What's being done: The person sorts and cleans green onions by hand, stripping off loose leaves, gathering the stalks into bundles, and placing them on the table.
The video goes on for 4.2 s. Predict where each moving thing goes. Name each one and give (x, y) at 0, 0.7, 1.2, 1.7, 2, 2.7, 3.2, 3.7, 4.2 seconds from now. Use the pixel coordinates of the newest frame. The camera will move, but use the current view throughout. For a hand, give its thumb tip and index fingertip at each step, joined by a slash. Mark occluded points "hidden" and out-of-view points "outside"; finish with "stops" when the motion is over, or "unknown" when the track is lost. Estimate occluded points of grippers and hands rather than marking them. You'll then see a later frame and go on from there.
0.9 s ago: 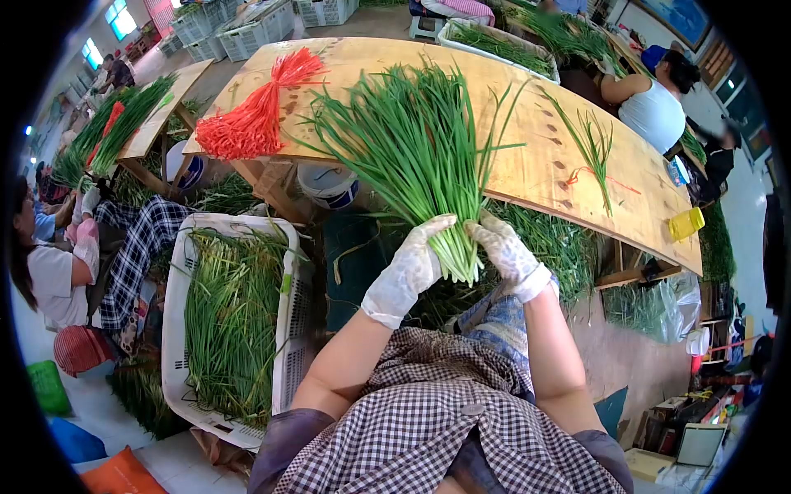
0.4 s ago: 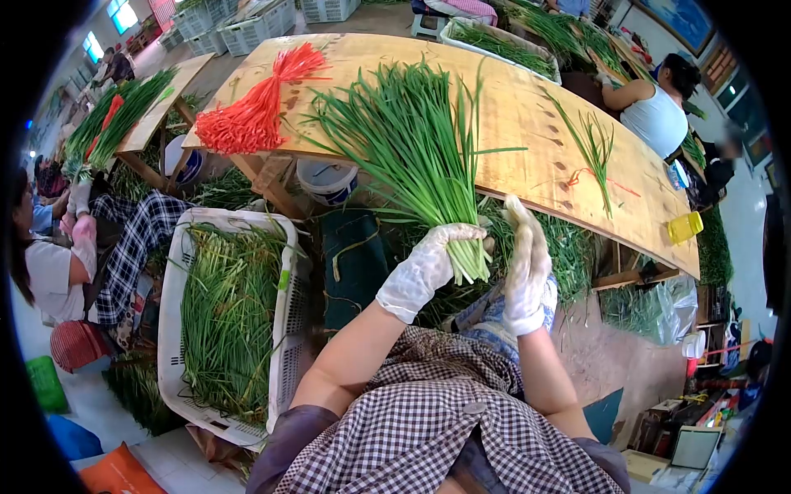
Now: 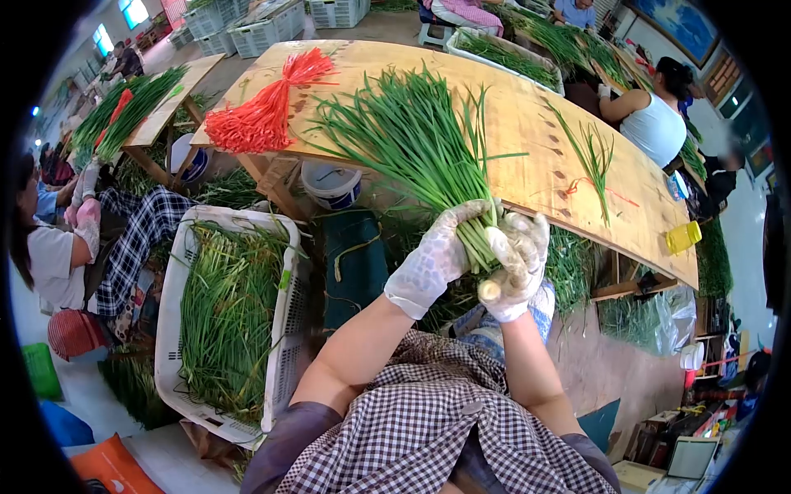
bunch of green onions: (426, 161) (434, 160) (454, 170) (457, 179) (649, 95) (610, 154) (601, 158) (594, 152) (590, 153)
single red plastic tie: (591, 184) (591, 184) (591, 184) (591, 184) (591, 184) (600, 187) (601, 192) (601, 198) (597, 201)
left hand: (475, 205)/(494, 201) (475, 231)/(470, 218) (429, 234)/(426, 219) (443, 290)/(441, 297) (511, 261)/(512, 256) (577, 186)/(576, 181) (575, 189)/(573, 185) stops
right hand: (479, 278)/(490, 227) (441, 235)/(456, 204) (448, 216)/(440, 211) (477, 242)/(473, 236) (649, 152)/(642, 151) (615, 191)/(624, 191) (603, 202)/(616, 201) (601, 195)/(623, 188) (595, 197)/(611, 198)

